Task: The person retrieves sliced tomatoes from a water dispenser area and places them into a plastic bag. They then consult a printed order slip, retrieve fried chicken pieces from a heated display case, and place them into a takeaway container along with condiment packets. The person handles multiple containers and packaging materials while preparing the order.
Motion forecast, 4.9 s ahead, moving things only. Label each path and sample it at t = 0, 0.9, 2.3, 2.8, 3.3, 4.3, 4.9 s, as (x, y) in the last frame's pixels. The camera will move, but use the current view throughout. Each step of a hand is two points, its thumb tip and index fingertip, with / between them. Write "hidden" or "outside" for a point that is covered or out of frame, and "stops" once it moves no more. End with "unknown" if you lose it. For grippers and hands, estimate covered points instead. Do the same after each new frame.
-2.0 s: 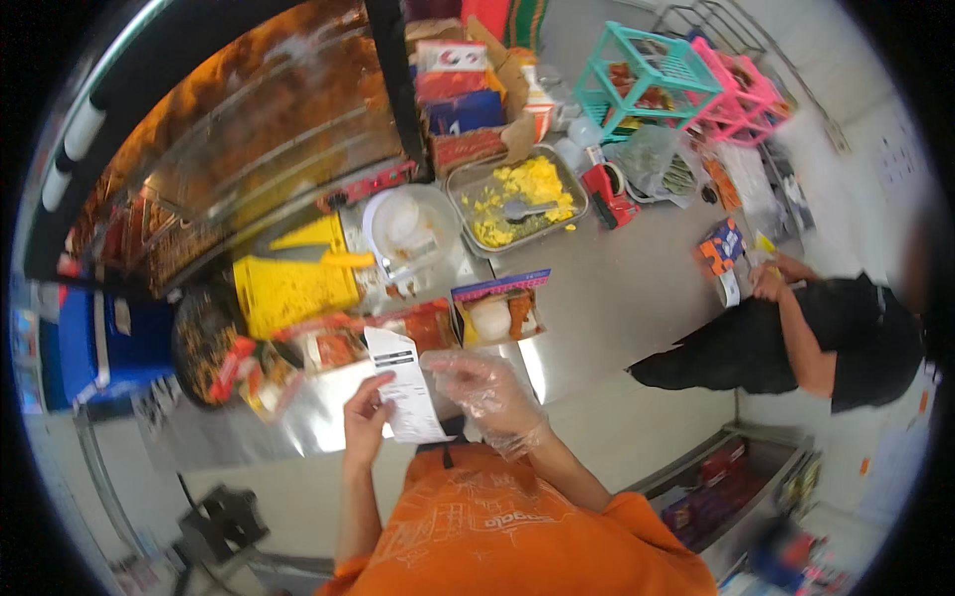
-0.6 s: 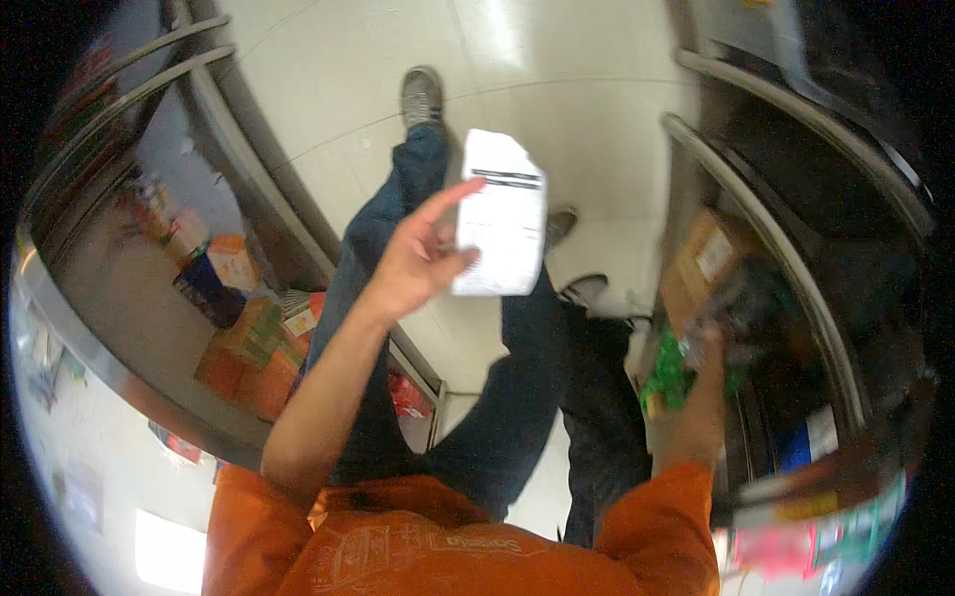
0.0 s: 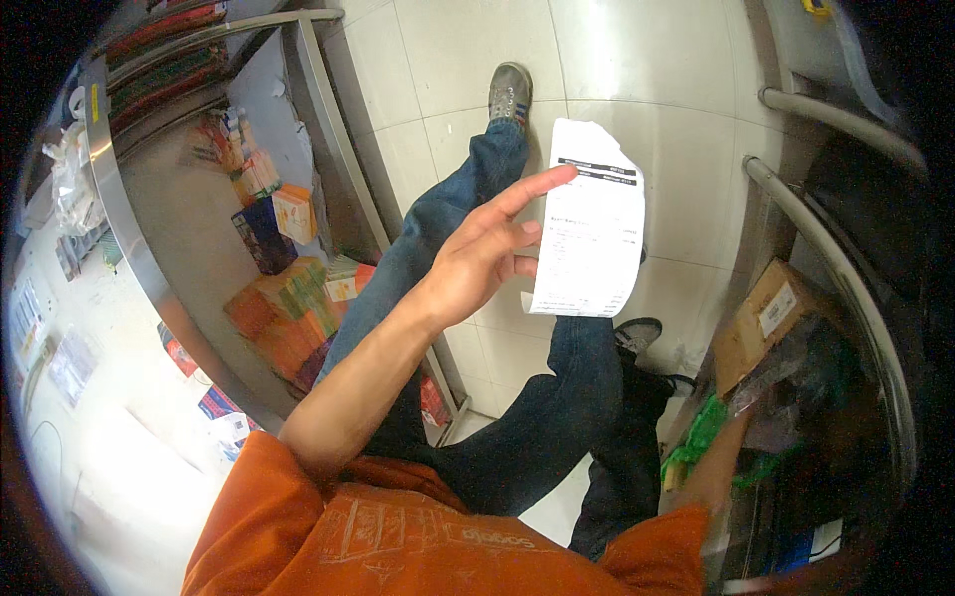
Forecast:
long order slip with torn top: (589, 221) (414, 331) hidden hidden hidden hidden hidden
left hand: (534, 225)/(566, 169) (271, 295)/(407, 98) unknown
right hand: (768, 376)/(771, 378) (584, 486)/(595, 486) unknown

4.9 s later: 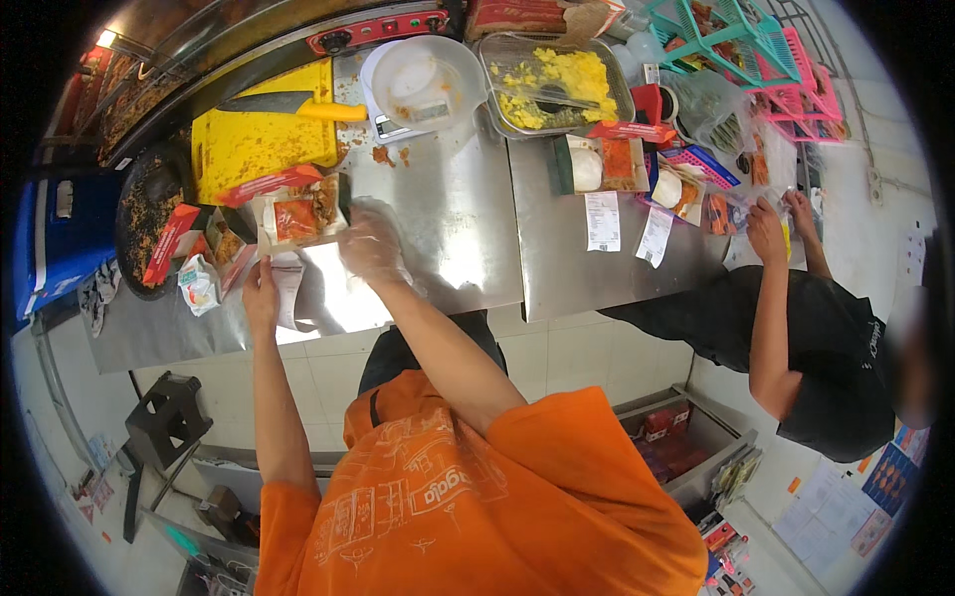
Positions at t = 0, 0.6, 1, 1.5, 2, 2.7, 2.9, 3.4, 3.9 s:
long order slip with torn top: (289, 291) (496, 334) (528, 305) (249, 376) (277, 318) (371, 150) (353, 159) (305, 184) (256, 216)
red meal box with rice and chicken: (295, 212) (557, 266) (620, 242) stops
red meal box with white packet: (201, 261) (201, 261) (201, 261) (201, 261) (284, 252) (532, 201) stops
clear plastic bowl: (428, 83) (428, 83) (428, 83) (428, 83) (428, 83) (428, 83) (432, 76) (417, 105) (378, 94)
left hand: (266, 261)/(265, 263) (514, 290)/(495, 286) (552, 277)/(536, 258) (225, 365)/(220, 357) (268, 277)/(262, 262) (376, 107)/(348, 100) (396, 73)/(377, 67) (394, 85)/(381, 90) (256, 228)/(249, 197)
right hand: (341, 228)/(352, 216) (599, 294)/(598, 281) (642, 279)/(649, 271) (300, 234)/(309, 226) (352, 254)/(361, 249) (439, 161)/(437, 155) (413, 148)/(431, 139) (434, 171)/(463, 165) (367, 252)/(376, 244)

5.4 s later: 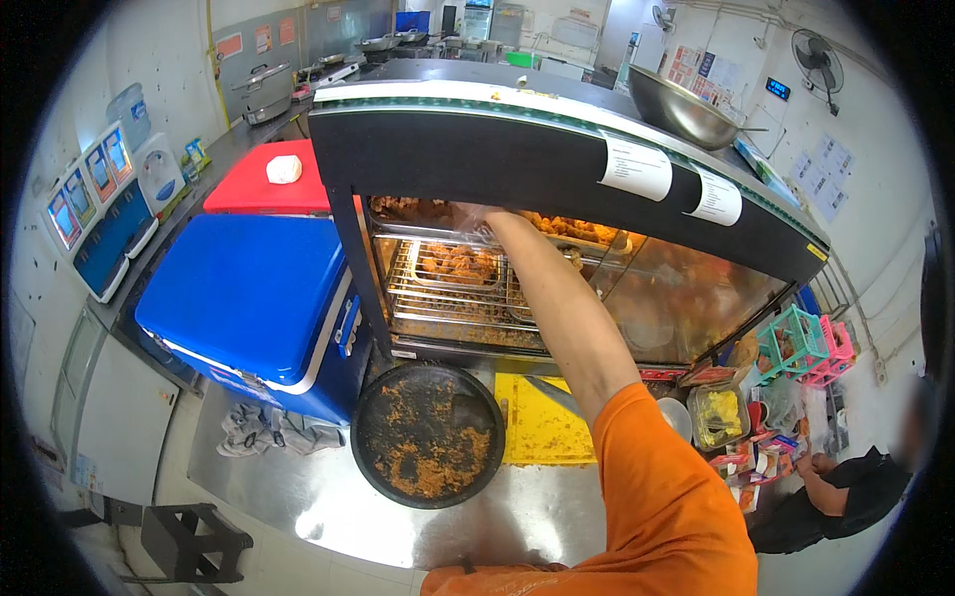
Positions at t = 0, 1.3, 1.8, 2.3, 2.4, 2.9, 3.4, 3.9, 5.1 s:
handful of fried chicken pieces: hidden hidden hidden hidden (489, 216) (661, 364) (666, 432) stops
left hand: (399, 568)/(396, 565) (397, 562)/(394, 558) outside outside outside outside outside outside (579, 508)/(569, 481)
right hand: (429, 186)/(450, 163) (437, 195)/(452, 174) (415, 206)/(423, 183) (466, 176)/(470, 179) (472, 181)/(472, 185) (665, 359)/(668, 353) (688, 407)/(685, 411) (671, 425)/(676, 407) (758, 350)/(766, 337)

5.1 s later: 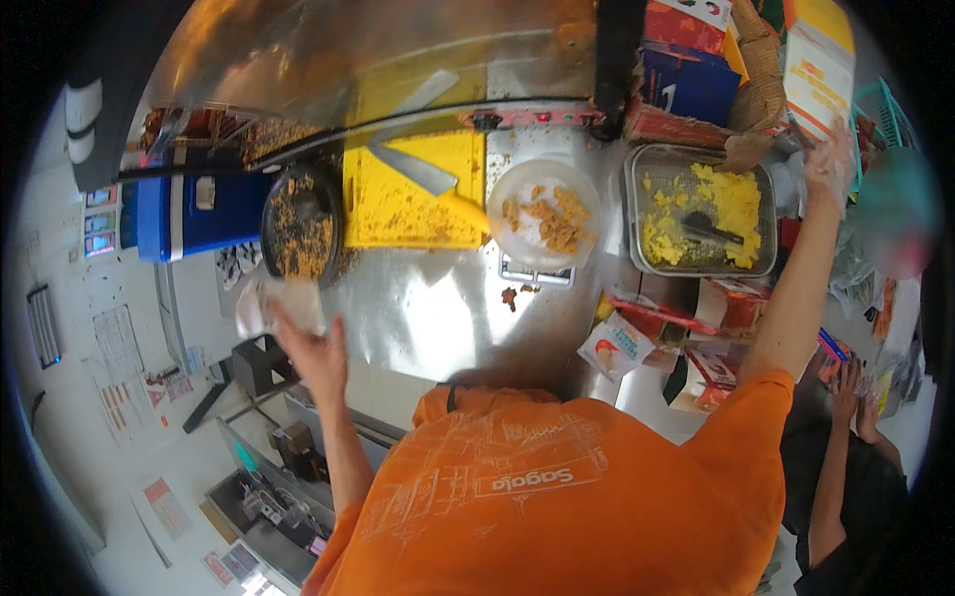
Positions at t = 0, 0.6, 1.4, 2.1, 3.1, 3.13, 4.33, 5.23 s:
long order slip with torn top: (284, 308) (357, 300) (398, 334) (450, 375) (426, 330) (423, 328) (393, 286) (530, 357)
clear plastic bowl: (545, 215) (545, 215) (545, 215) (545, 215) (545, 215) (539, 223) (581, 218) (581, 218)
handful of fried chicken pieces: (549, 218) (549, 218) (549, 218) (549, 218) (549, 218) (549, 218) (549, 218) (628, 419)
orange and white takeaway carton: (818, 72) (822, 91) (671, 203) (487, 307) (444, 300) (438, 293) (429, 265) (638, 422)
stack of flat takeaway cartons: (821, 60) (822, 79) hidden hidden hidden hidden hidden hidden
left hand: (333, 320)/(272, 299) (396, 327)/(341, 293) (627, 246)/(606, 240) (430, 297)/(478, 328) (434, 299)/(437, 299) (429, 291)/(431, 292) (396, 303)/(395, 271) (518, 368)/(542, 342)
right hand: (821, 129)/(835, 113) (852, 101)/(844, 92) (894, 180)/(883, 152) (511, 409)/(494, 347) (587, 253)/(585, 254) (585, 254)/(588, 252) (517, 295)/(535, 295) (639, 426)/(638, 429)

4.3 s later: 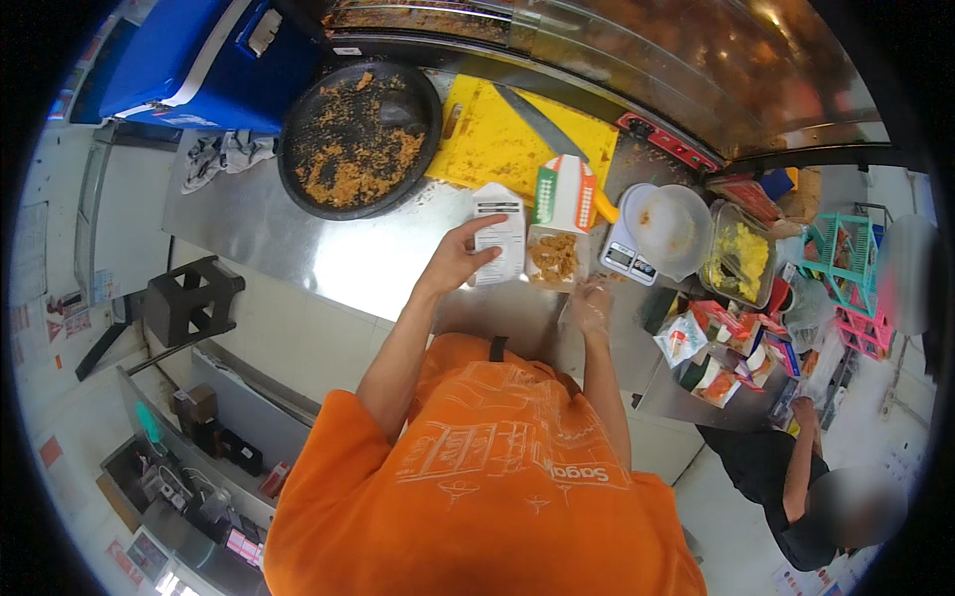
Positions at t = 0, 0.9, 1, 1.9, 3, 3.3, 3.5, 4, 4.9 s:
long order slip with torn top: (498, 235) (608, 337) (609, 345) (624, 356) hidden hidden hidden hidden hidden
handful of fried chicken pieces: (554, 256) (669, 403) (676, 384) (677, 380) hidden hidden hidden hidden hidden
orange and white takeaway carton: (558, 226) (686, 398) (692, 377) (691, 374) hidden hidden hidden hidden hidden
short white order slip: hidden hidden hidden hidden hidden (173, 100) (156, 188) (76, 141) (79, 146)
blue cooler lid: (161, 52) (161, 52) (161, 52) (161, 52) (161, 52) (161, 52) (161, 52) (132, 50) (141, 59)
left hand: (497, 255)/(506, 220) (596, 346)/(620, 325) (599, 354)/(621, 333) (613, 373)/(627, 333) (346, 295)/(340, 282) (247, 233)/(191, 212) (169, 198)/(142, 177) (95, 144)/(77, 135) (86, 159)/(77, 137)
right hand: (581, 279)/(588, 283) (646, 412)/(639, 416) (653, 394)/(645, 397) (637, 380)/(648, 377) unknown

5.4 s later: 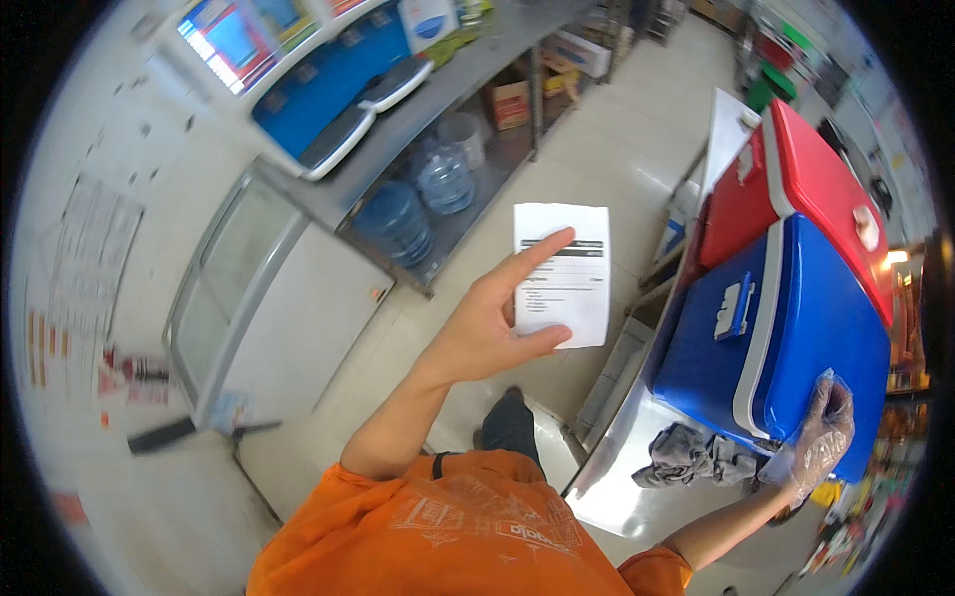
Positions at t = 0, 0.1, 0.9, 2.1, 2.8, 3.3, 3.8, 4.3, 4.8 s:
short white order slip: (561, 274) (582, 231) (539, 117) (754, 150) hidden hidden (869, 227) outside (897, 352)
wrapped white rice ball: hidden hidden hidden (743, 144) (689, 164) (849, 281) stops
wrapped white rice ball: hidden hidden hidden (742, 161) (666, 158) (840, 328) (839, 342) stops
wrapped white rice ball: hidden hidden hidden (743, 176) (645, 139) (835, 362) (868, 395) (866, 405) (866, 405)
left hand: (569, 340)/(577, 236) (580, 287)/(595, 201) (558, 130)/(541, 120) (746, 143)/(749, 161) (702, 166)/(684, 197) (855, 301)/(845, 324) (862, 230)/(870, 230) outside (862, 417)/(884, 367)
right hand: (827, 381)/(828, 383) (833, 395)/(834, 398) (713, 145)/(719, 153) (751, 173)/(750, 187) (653, 138)/(663, 175) (858, 353)/(831, 393) (871, 396)/(866, 430) outside outside

